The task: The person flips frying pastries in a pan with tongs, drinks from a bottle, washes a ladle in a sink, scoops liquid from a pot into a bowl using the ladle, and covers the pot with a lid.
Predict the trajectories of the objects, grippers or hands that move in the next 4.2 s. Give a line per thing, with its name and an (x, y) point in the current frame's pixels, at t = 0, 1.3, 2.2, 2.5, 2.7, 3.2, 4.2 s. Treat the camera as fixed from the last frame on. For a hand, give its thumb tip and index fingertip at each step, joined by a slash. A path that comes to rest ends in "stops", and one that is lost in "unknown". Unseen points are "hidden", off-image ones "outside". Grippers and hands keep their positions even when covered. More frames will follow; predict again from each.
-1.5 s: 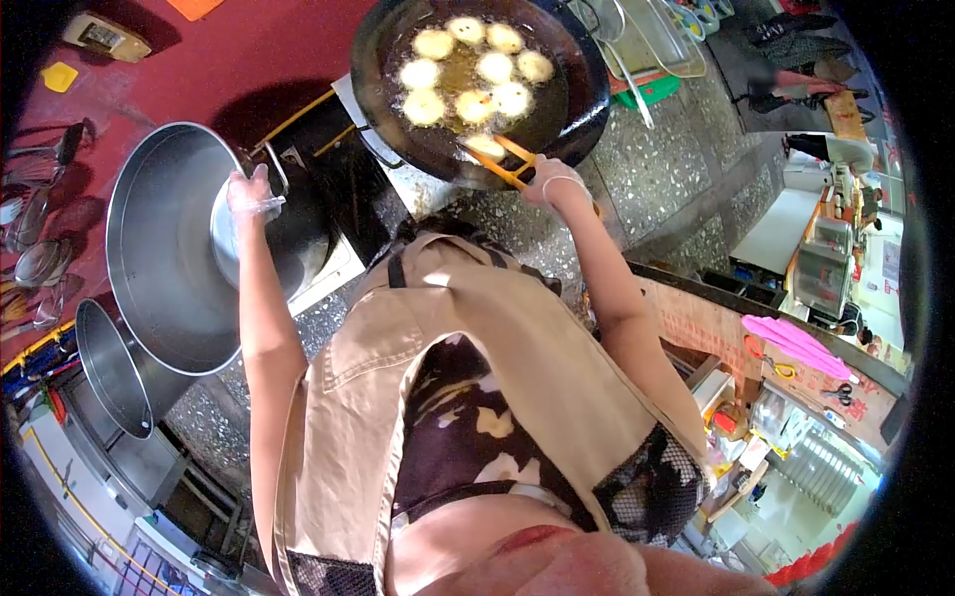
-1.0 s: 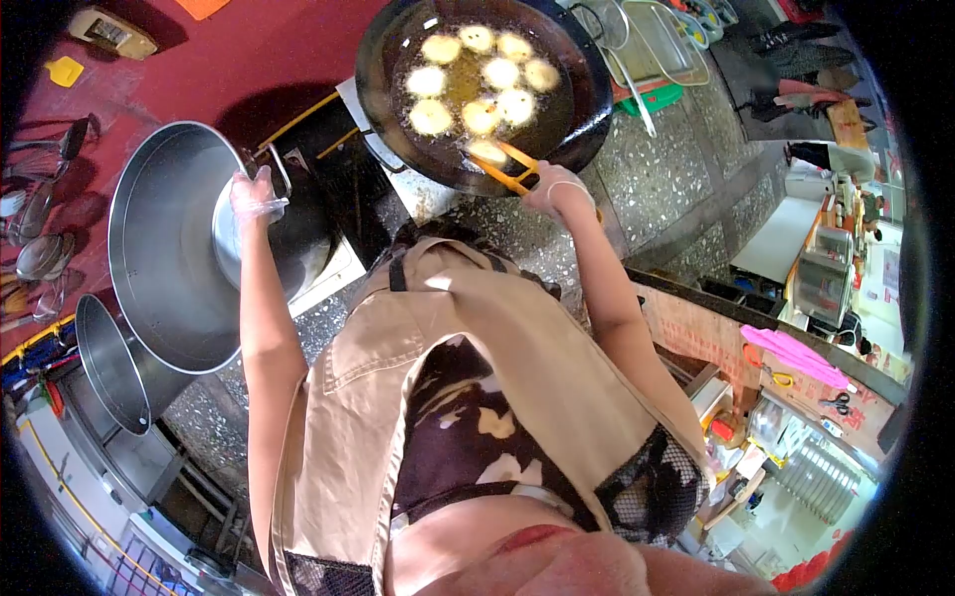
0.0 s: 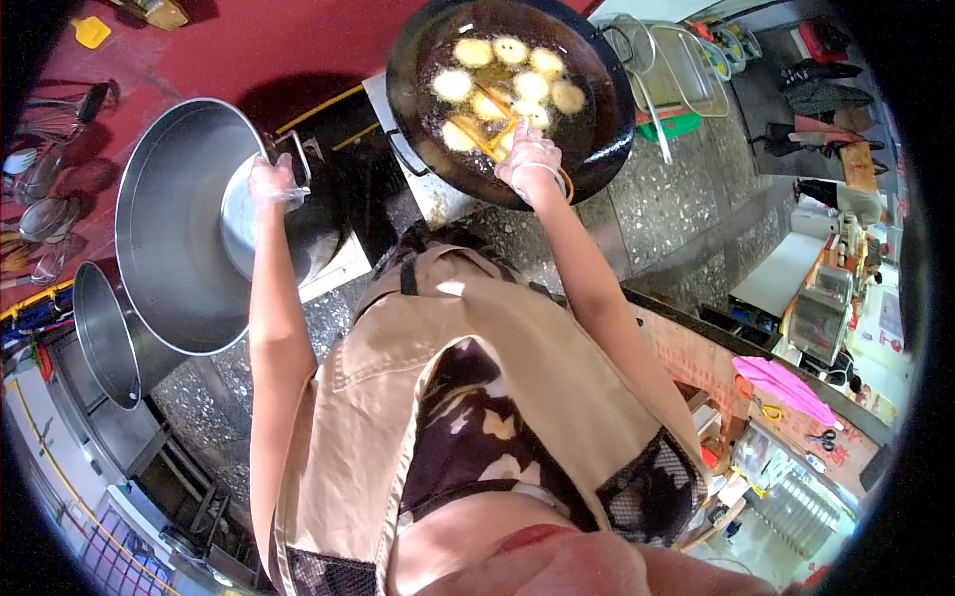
wooden tongs: (498, 128) (598, 70) (665, 100) (716, 117) (751, 143) (596, 134) (557, 127)
right hand: (505, 167)/(527, 122) (569, 104)/(634, 88) (624, 132)/(675, 121) (651, 139)/(716, 136) (678, 152)/(749, 158) (578, 167)/(622, 159) (550, 158)/(585, 150)

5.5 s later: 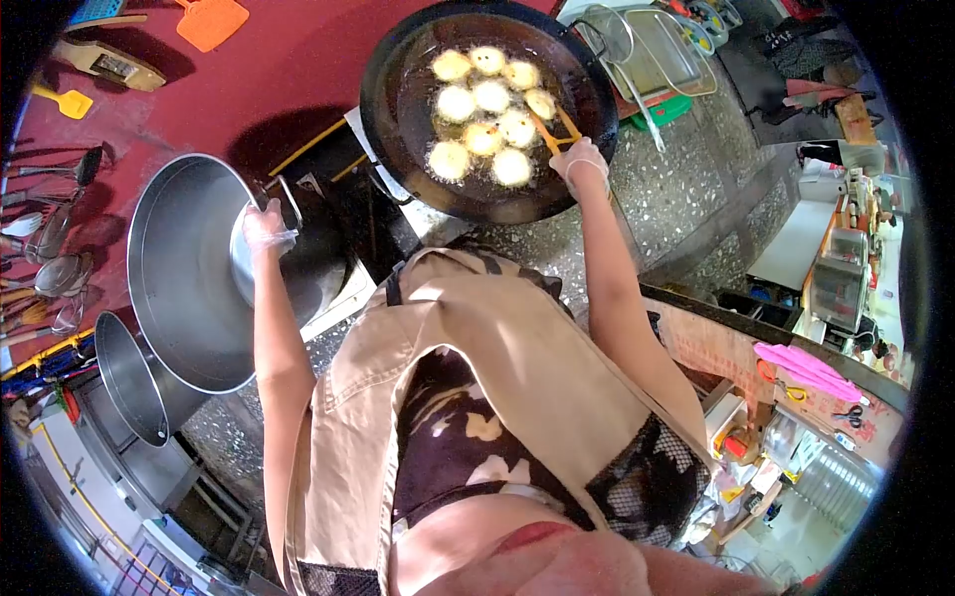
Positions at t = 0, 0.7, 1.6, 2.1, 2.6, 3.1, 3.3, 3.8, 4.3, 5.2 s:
wooden tongs: (558, 134) (572, 153) (567, 139) (518, 156) (560, 127) (549, 106) (567, 108) (542, 92) (550, 96) (532, 154)
round golden pastry: (540, 104) (549, 116) (549, 118) (543, 131) stops
round golden pastry: (521, 73) (521, 73) (521, 73) (521, 73) (521, 73) (532, 77) (541, 85) (536, 88) (547, 108) (547, 108)
round golden pastry: (516, 128) (516, 128) (516, 128) (516, 128) (516, 128) (516, 128) (516, 128) (516, 128) (516, 128) (496, 121)
right hand: (558, 158)/(586, 150) (569, 190)/(602, 172) (562, 173)/(606, 148) (531, 198)/(569, 158) (563, 159)/(602, 135) (554, 132)/(573, 126) (570, 139)/(590, 136) (544, 103)/(554, 78) (552, 126)/(577, 113) (553, 182)/(570, 154)

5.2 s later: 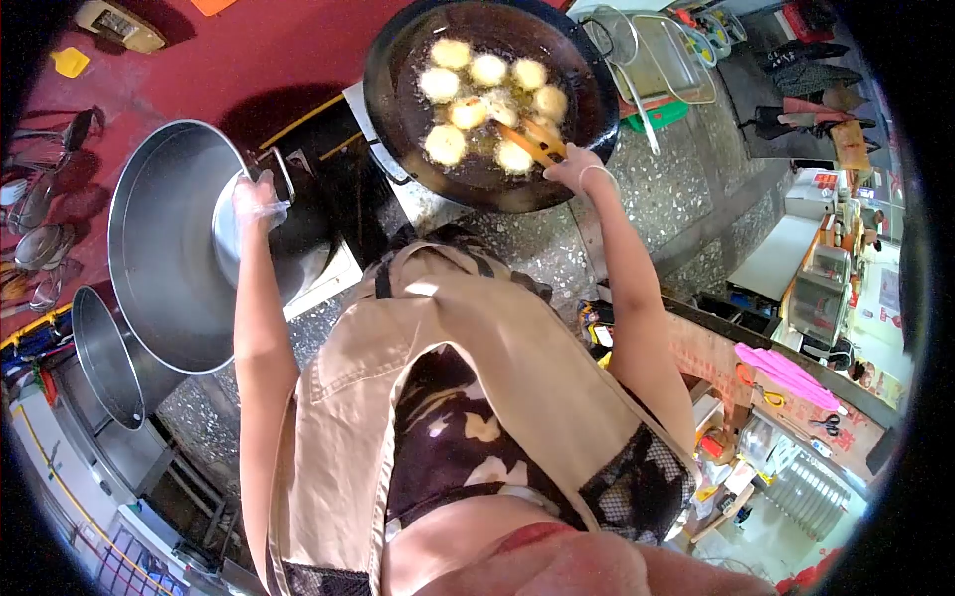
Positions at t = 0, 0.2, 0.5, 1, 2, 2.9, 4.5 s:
wooden tongs: (534, 145) (548, 155) (567, 170) (545, 153) (554, 129) (705, 95) hidden
left hand: (268, 172)/(251, 183) (268, 172)/(251, 183) (268, 172)/(252, 183) (268, 172)/(249, 182) (265, 172)/(240, 171) (712, 140)/(696, 129) (821, 258)/(815, 266)
right hand: (554, 174)/(571, 148) (553, 174)/(560, 178) (566, 161)/(561, 176) (543, 192)/(571, 182) (563, 176)/(599, 147) (718, 137)/(723, 132) (815, 265)/(810, 266)

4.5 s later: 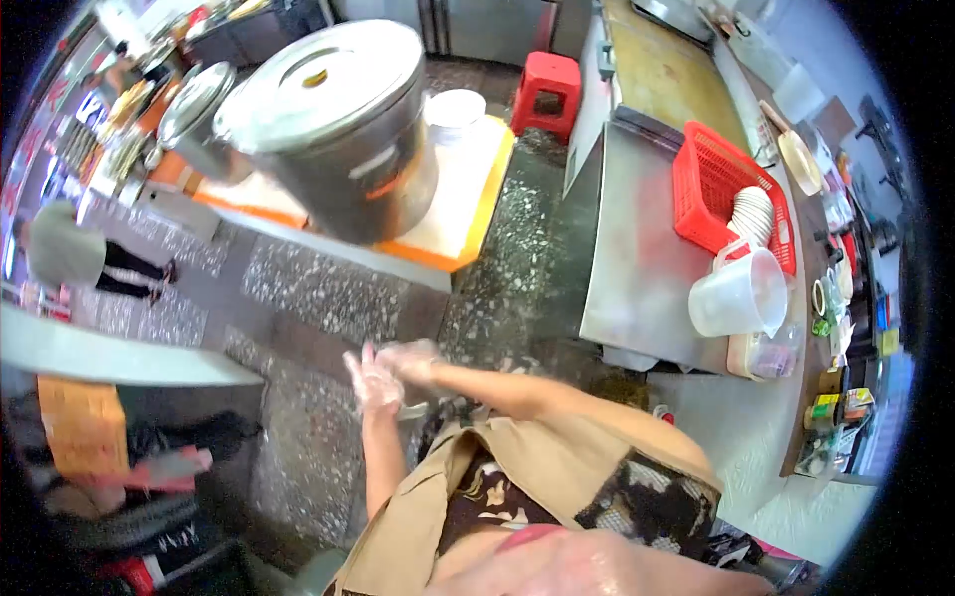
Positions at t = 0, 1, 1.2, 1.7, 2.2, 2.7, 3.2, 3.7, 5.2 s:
stainless steel fridge door: hidden (386, 14) (386, 14) (386, 14) (388, 5) (370, 14) (355, 28) (349, 24) outside
clear plastic bottle with red label: hidden hidden hidden hidden hidden hidden hidden (377, 18) outside
white bottle cap: hidden hidden hidden hidden hidden hidden hidden (380, 16) outside
left hand: (346, 359)/(372, 339) (620, 56)/(613, 69) (596, 21)/(594, 29) outside/(484, 1) outside (380, 11)/(383, 13) (347, 22)/(349, 27) (347, 23)/(348, 26) outside
right hand: (388, 364)/(391, 351) (629, 37)/(652, 48) outside/(620, 4) outside outside (404, 3)/(404, 5) (376, 31)/(380, 31) (377, 18)/(378, 15) outside

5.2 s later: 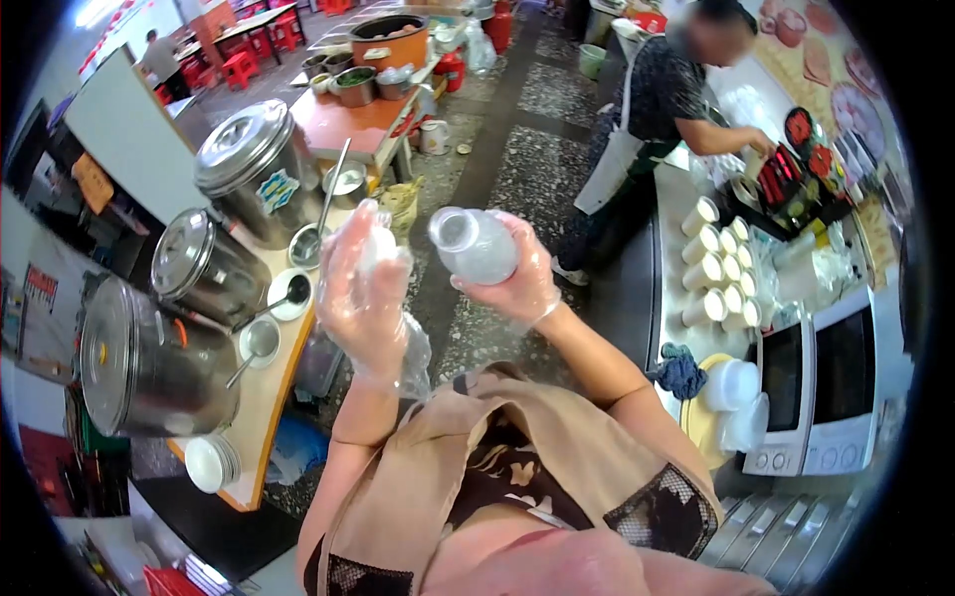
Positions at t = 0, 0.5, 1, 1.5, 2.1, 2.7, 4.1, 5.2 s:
clear plastic bottle with red label: (480, 247) (619, 263) (658, 209) (672, 169) (692, 159) (708, 177) (713, 185) (569, 286)
white bottle cap: (379, 247) hidden hidden hidden hidden (438, 304) hidden (551, 231)
left hand: (400, 253)/(369, 214) (442, 284)/(447, 271) (450, 289)/(450, 278) (455, 295)/(448, 281) (460, 296)/(454, 282) (431, 293)/(447, 290) (428, 307)/(426, 298) (551, 242)/(552, 223)
right hand: (463, 282)/(494, 215) (581, 207)/(632, 138) (617, 135)/(659, 70) (618, 95)/(669, 36) (626, 73)/(687, 18) (635, 76)/(708, 21) (617, 70)/outside (566, 320)/(599, 282)

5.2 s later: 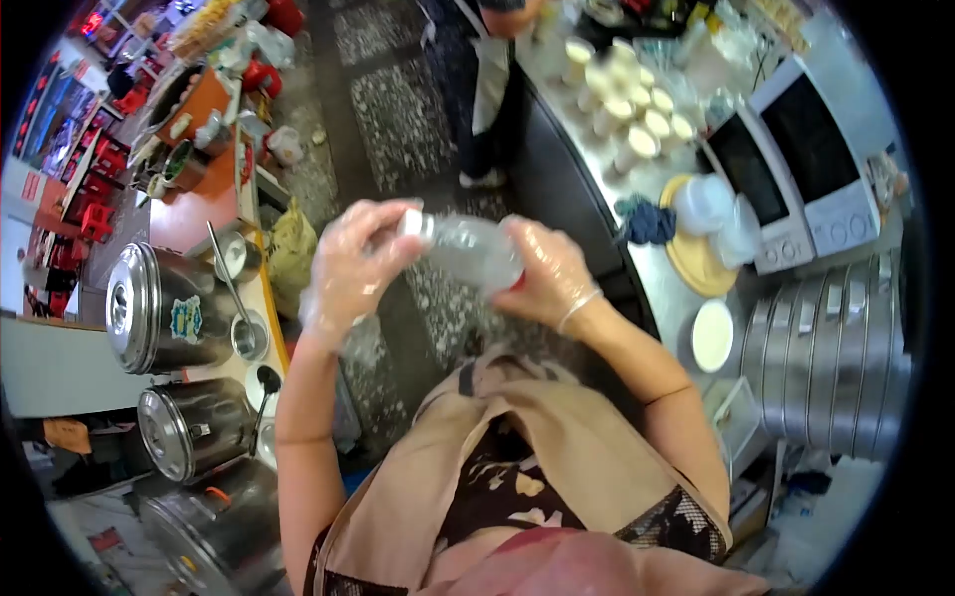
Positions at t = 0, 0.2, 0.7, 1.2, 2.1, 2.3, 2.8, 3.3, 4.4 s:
stainless steel fridge door: (560, 171) (560, 171) (560, 171) (574, 179) (484, 212) (479, 208) (479, 201) (480, 494) hidden
clear plastic bottle with red label: (477, 253) (523, 254) (611, 333) (634, 312) (573, 190) (575, 191) hidden hidden hidden
white bottle cap: (415, 225) (477, 220) (600, 281) (654, 292) (580, 179) (583, 181) hidden hidden hidden
left hand: (421, 240)/(411, 213) (477, 223)/(476, 218) (596, 286)/(609, 267) (620, 288)/(617, 282) (421, 247)/(417, 260) (427, 239)/(423, 251) (490, 276)/(481, 274) (387, 561)/(386, 552) outside
right hand: (498, 288)/(506, 230) (543, 284)/(560, 239) (639, 346)/(590, 332) (636, 319)/(629, 301) (559, 185)/(561, 189) (560, 187)/(562, 192) (548, 308)/(553, 306) (363, 517)/(364, 520) outside

